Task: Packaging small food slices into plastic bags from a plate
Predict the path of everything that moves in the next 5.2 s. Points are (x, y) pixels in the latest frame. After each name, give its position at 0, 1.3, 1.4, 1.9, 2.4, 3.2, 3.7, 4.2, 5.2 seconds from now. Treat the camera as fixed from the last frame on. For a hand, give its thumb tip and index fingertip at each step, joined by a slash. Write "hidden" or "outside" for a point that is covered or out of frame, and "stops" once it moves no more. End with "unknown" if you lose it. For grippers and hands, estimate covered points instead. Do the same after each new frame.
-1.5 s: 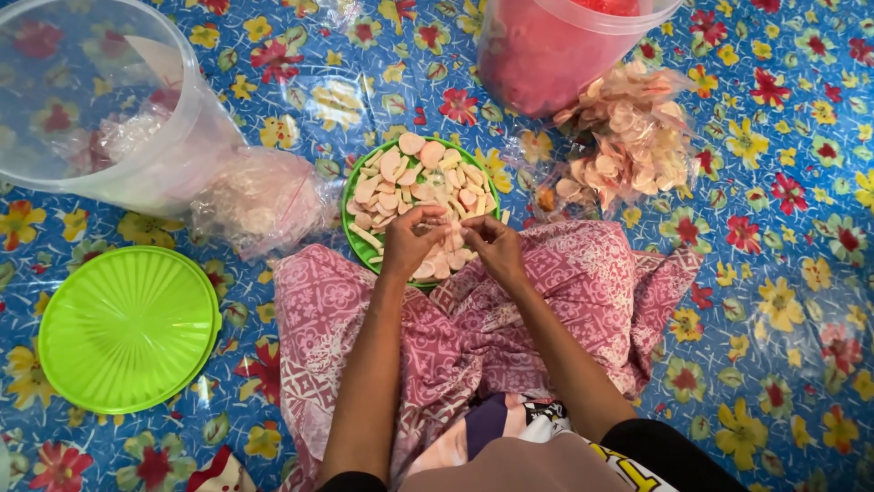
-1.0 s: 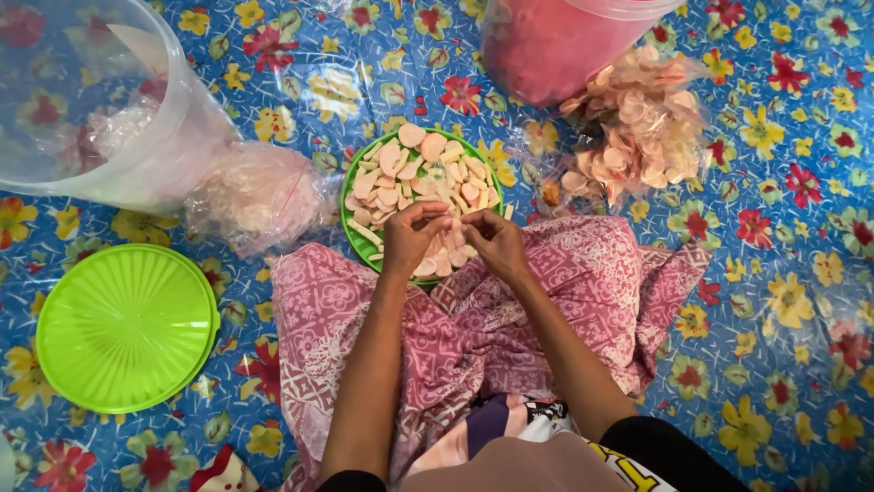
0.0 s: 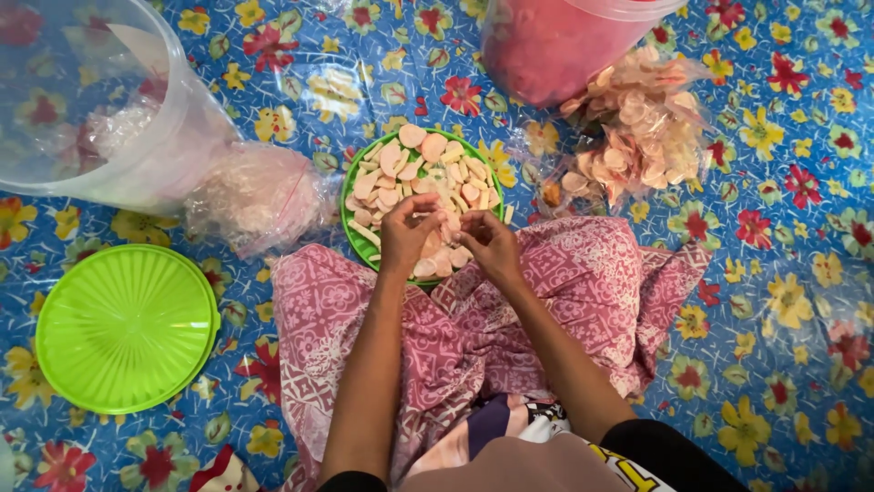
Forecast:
small clear plastic bag of slices: (442, 238) (458, 261) (453, 256) (448, 252) (454, 257) (541, 205) (677, 96) hidden hidden
left hand: (444, 215)/(436, 195) (453, 260)/(449, 249) (451, 254)/(446, 241) (446, 242)/(443, 233) (448, 243)/(451, 227) (439, 244)/(437, 232) (436, 246)/(434, 242) (422, 222)/(424, 216) (428, 220)/(430, 216)
right hand: (454, 236)/(462, 218) (463, 237)/(467, 209) (459, 241)/(464, 229) (458, 236)/(461, 233) (458, 245)/(460, 237) (562, 201)/(564, 201) (689, 103)/(686, 99) (549, 163)/(549, 150) (540, 133)/(540, 132)

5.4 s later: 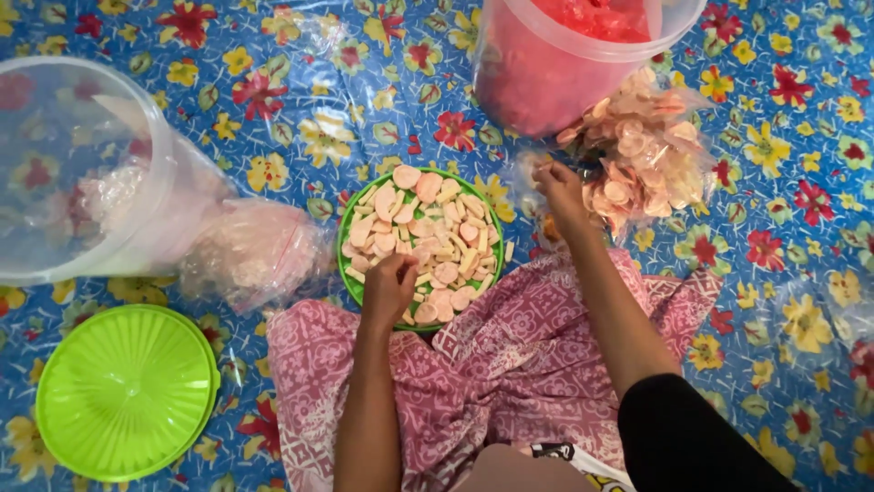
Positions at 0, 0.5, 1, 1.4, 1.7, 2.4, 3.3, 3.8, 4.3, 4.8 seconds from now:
small clear plastic bag: (534, 178) (442, 285) (437, 289) (458, 291) (463, 286) (448, 282) (458, 285) (439, 277) (427, 266) (425, 254)
left hand: (415, 268)/(416, 260) (434, 285)/(427, 258) (422, 278)/(418, 270) (444, 286)/(444, 281) (463, 296)/(459, 289) (448, 288)/(443, 288) (460, 307)/(453, 278) (432, 287)/(424, 276) (419, 277)/(411, 268) (417, 267)/(409, 258)
right hand: (531, 171)/(531, 173) (451, 281)/(451, 273) (464, 302)/(463, 293) (468, 296)/(471, 295) (457, 299)/(464, 299) (464, 284)/(452, 287) (470, 305)/(466, 288) (464, 294)/(460, 279) (437, 309)/(433, 295) (444, 293)/(438, 279)

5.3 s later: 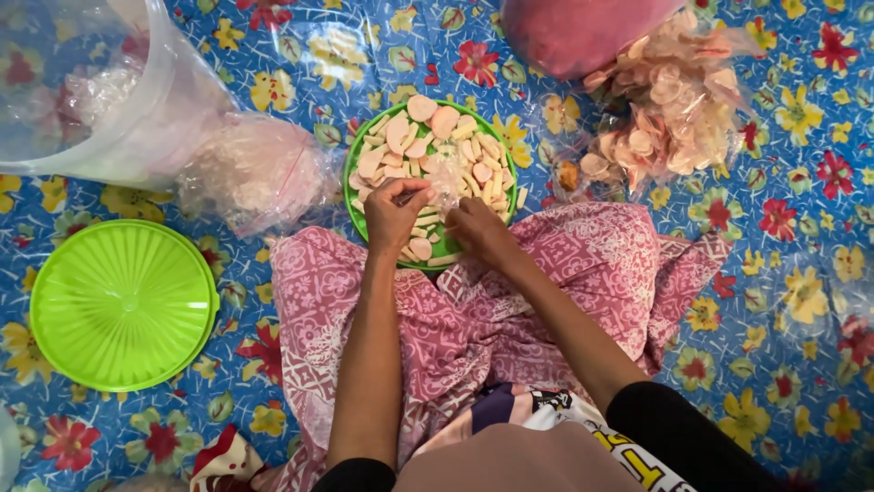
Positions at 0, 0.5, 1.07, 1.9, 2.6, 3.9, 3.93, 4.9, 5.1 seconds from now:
small clear plastic bag: (444, 180) (458, 200) (467, 216) (466, 215) (468, 207) (473, 235) (473, 235) (577, 147) (744, 45)
round pink food slices: hidden (483, 209) (474, 219) (466, 214) (468, 207) hidden hidden (569, 149) hidden
left hand: (433, 193)/(426, 184) (445, 210)/(443, 199) (469, 237)/(453, 177) (473, 231)/(466, 200) (450, 210)/(445, 170) (472, 240)/(469, 218) (474, 239)/(470, 219) (448, 190)/(443, 175) (447, 190)/(445, 179)
right hand: (451, 240)/(449, 225) (492, 203)/(498, 192) (485, 216)/(493, 201) (472, 210)/(480, 201) (494, 197)/(497, 195) (473, 236)/(475, 228) (472, 239)/(473, 232) (588, 154)/(591, 155) (734, 57)/(736, 57)

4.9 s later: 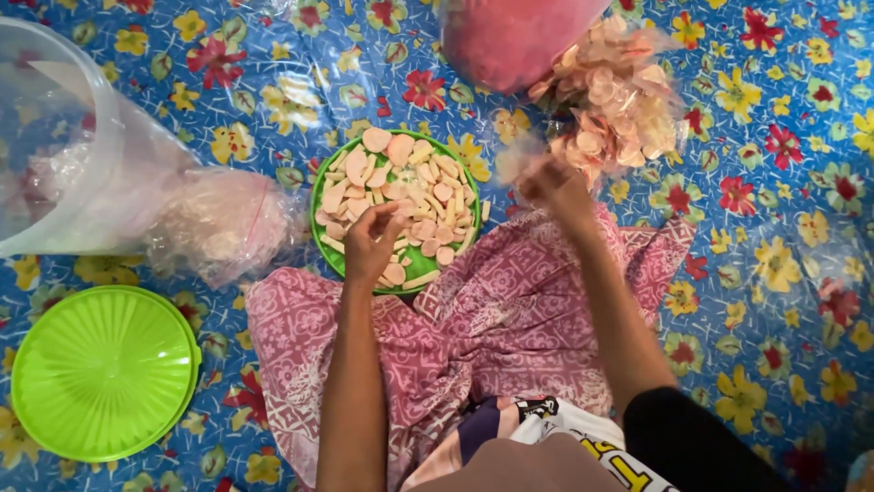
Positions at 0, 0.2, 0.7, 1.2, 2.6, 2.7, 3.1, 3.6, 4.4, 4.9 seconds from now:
small clear plastic bag: (519, 163) (653, 50) hidden hidden hidden hidden hidden hidden hidden hidden
small clear plastic bag: hidden hidden hidden hidden (421, 234) (417, 234) (431, 241) (429, 242) (443, 253) (441, 258)
left hand: (405, 220)/(399, 206) (405, 219)/(403, 209) (401, 220)/(399, 209) (377, 214)/(378, 204) (391, 240)/(382, 222) (392, 241)/(377, 219) (433, 246)/(425, 240) (423, 236)/(420, 235) (421, 251)/(421, 232) (428, 276)/(422, 247)
right hand: (530, 168)/(533, 169) (647, 62)/(649, 62) (526, 151)/(524, 138) (526, 151)/(528, 136) (454, 248)/(457, 246) (453, 249)/(457, 246) (427, 257)/(433, 252) (436, 238)/(442, 238) (465, 277)/(466, 252) (449, 275)/(445, 259)

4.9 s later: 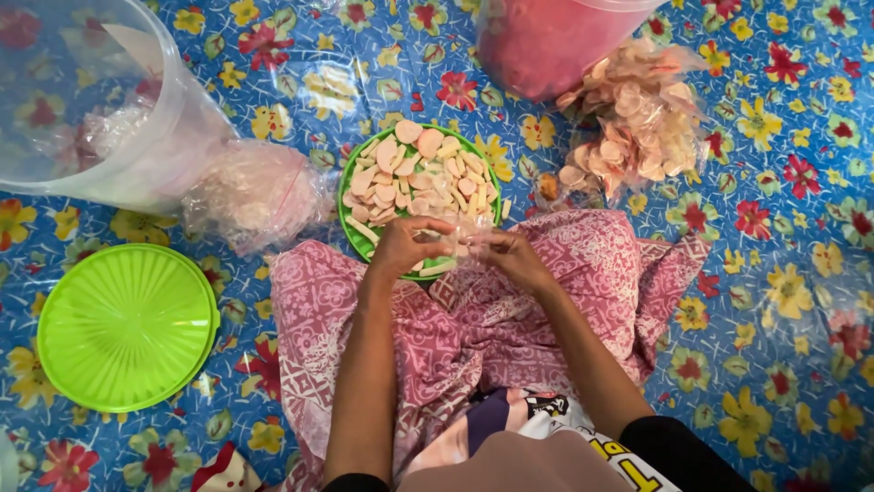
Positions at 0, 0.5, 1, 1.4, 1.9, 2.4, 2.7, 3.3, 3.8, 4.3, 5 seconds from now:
small clear plastic bag: (466, 238) (389, 172) (388, 168) (382, 161) (384, 165) (421, 189) (437, 201) (443, 211) (444, 207) stops
round pink food slices: hidden hidden (417, 129) (423, 135) (420, 157) (448, 181) (459, 195) (451, 208) (446, 203) (437, 190) (431, 200)
left hand: (452, 253)/(449, 226) (380, 190)/(367, 182) (375, 179)/(363, 173) (372, 179)/(359, 173) (376, 180)/(363, 173) (405, 199)/(395, 187) (419, 210)/(411, 194) (432, 217)/(417, 196) (448, 221)/(427, 184) (444, 215)/(429, 181) (432, 214)/(423, 189)
right hand: (471, 256)/(469, 241) (443, 203)/(436, 165) (431, 213)/(432, 207) (437, 146)/(427, 122) (437, 159)/(438, 154) (470, 185)/(467, 175) (471, 198)/(469, 186) (469, 206)/(467, 196) (463, 206)/(466, 192) (449, 205)/(455, 199) (472, 195)/(474, 193)

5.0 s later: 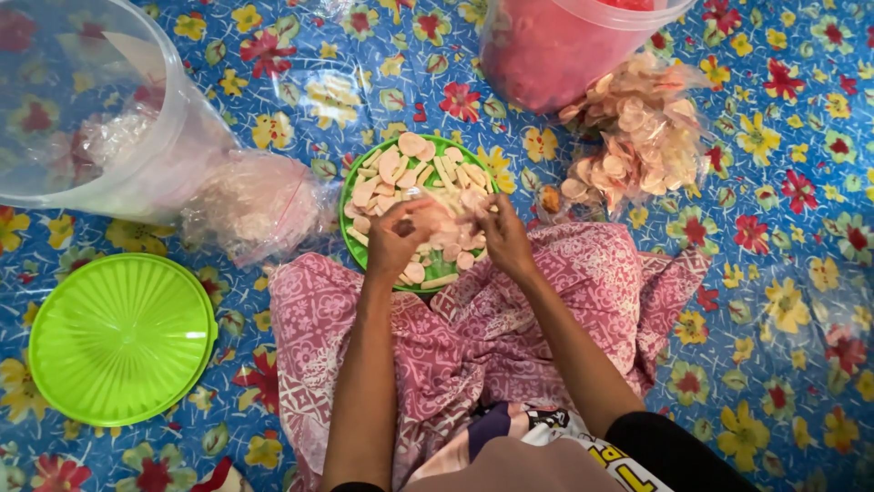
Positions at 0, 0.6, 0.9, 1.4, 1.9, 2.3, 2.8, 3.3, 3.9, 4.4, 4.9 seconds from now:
small clear plastic bag: (445, 219) (372, 188) (372, 186) (385, 185) (428, 214) (439, 225) (443, 238) (442, 242) (434, 235) (445, 239) (443, 240)
round pink food slices: (437, 219) (363, 198) (361, 193) (377, 191) (416, 219) (425, 226) (434, 244) (438, 243) (428, 235) (441, 243) (439, 245)
pale yellow food sticks: hidden (438, 204) (430, 193) (448, 195) (465, 207) (469, 217) hidden hidden hidden hidden hidden
left hand: (436, 230)/(427, 205) (352, 199)/(331, 189) (357, 196)/(338, 186) (378, 195)/(361, 180) (410, 214)/(403, 197) (415, 221)/(413, 205) (438, 237)/(421, 216) (432, 239)/(430, 222) (432, 214)/(430, 211) (446, 245)/(442, 218) (440, 240)/(440, 223)
right hand: (477, 211)/(479, 210) (442, 204)/(441, 197) (426, 201)/(426, 190) (451, 187)/(451, 179) (476, 204)/(477, 195) (479, 214)/(480, 204) (467, 223)/(473, 214) (459, 226)/(460, 215) (445, 235)/(447, 219) (456, 235)/(456, 228) (457, 236)/(461, 215)

